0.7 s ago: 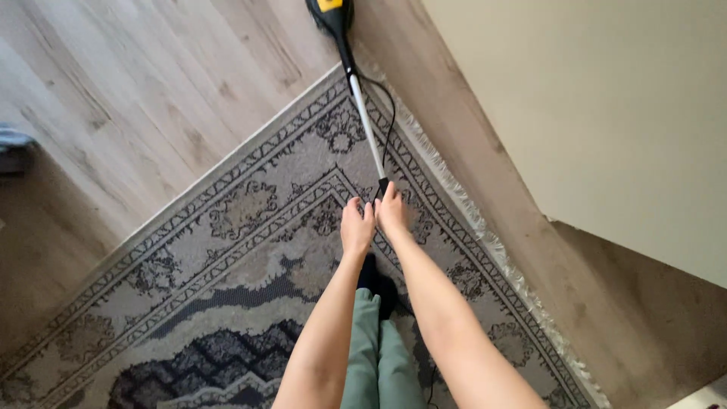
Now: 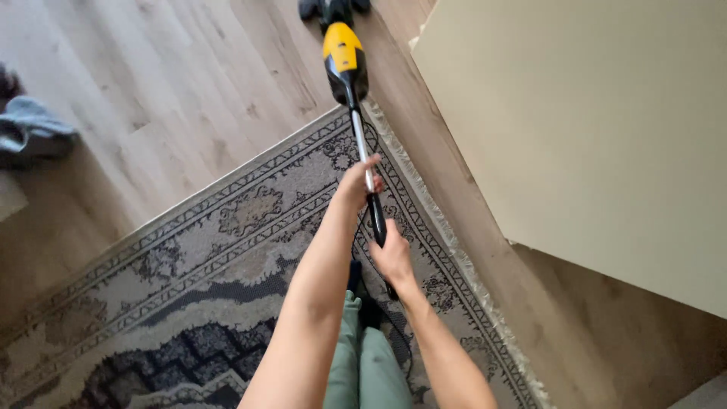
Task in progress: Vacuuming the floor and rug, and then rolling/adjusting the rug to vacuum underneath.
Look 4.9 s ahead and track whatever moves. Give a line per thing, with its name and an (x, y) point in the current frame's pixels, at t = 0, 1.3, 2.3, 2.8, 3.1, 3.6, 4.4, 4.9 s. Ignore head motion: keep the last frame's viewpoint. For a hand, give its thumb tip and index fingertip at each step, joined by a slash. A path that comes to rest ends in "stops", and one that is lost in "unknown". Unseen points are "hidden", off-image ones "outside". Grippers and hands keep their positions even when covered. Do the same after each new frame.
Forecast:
yellow and black stick vacuum cleaner: (346, 75) outside outside outside outside outside outside outside
left hand: (374, 163)/(377, 172) outside outside outside outside outside outside outside
right hand: (371, 237)/(379, 229) outside outside outside outside outside outside outside

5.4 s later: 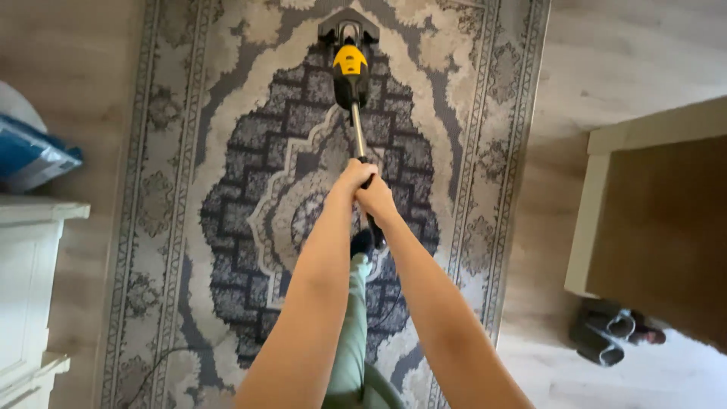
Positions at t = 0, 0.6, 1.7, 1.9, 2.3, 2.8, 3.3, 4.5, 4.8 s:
yellow and black stick vacuum cleaner: (351, 81) (314, 245) (308, 180) (304, 144) (298, 10) outside (227, 54) (180, 132) (167, 142)
left hand: (376, 168)/(373, 169) (367, 274)/(367, 275) (322, 219)/(329, 234) (316, 188)/(324, 205) (317, 95)/(324, 113) (312, 19)/(312, 33) (273, 137)/(274, 146) (224, 130)/(221, 136) (211, 136)/(209, 142)
right hand: (357, 187)/(363, 179) (350, 327)/(351, 331) (303, 263)/(318, 250) (299, 231)/(315, 219) (294, 110)/(308, 104) (287, 35)/(302, 19) (237, 148)/(254, 128) (107, 265)/(150, 263) (140, 271)/(177, 272)

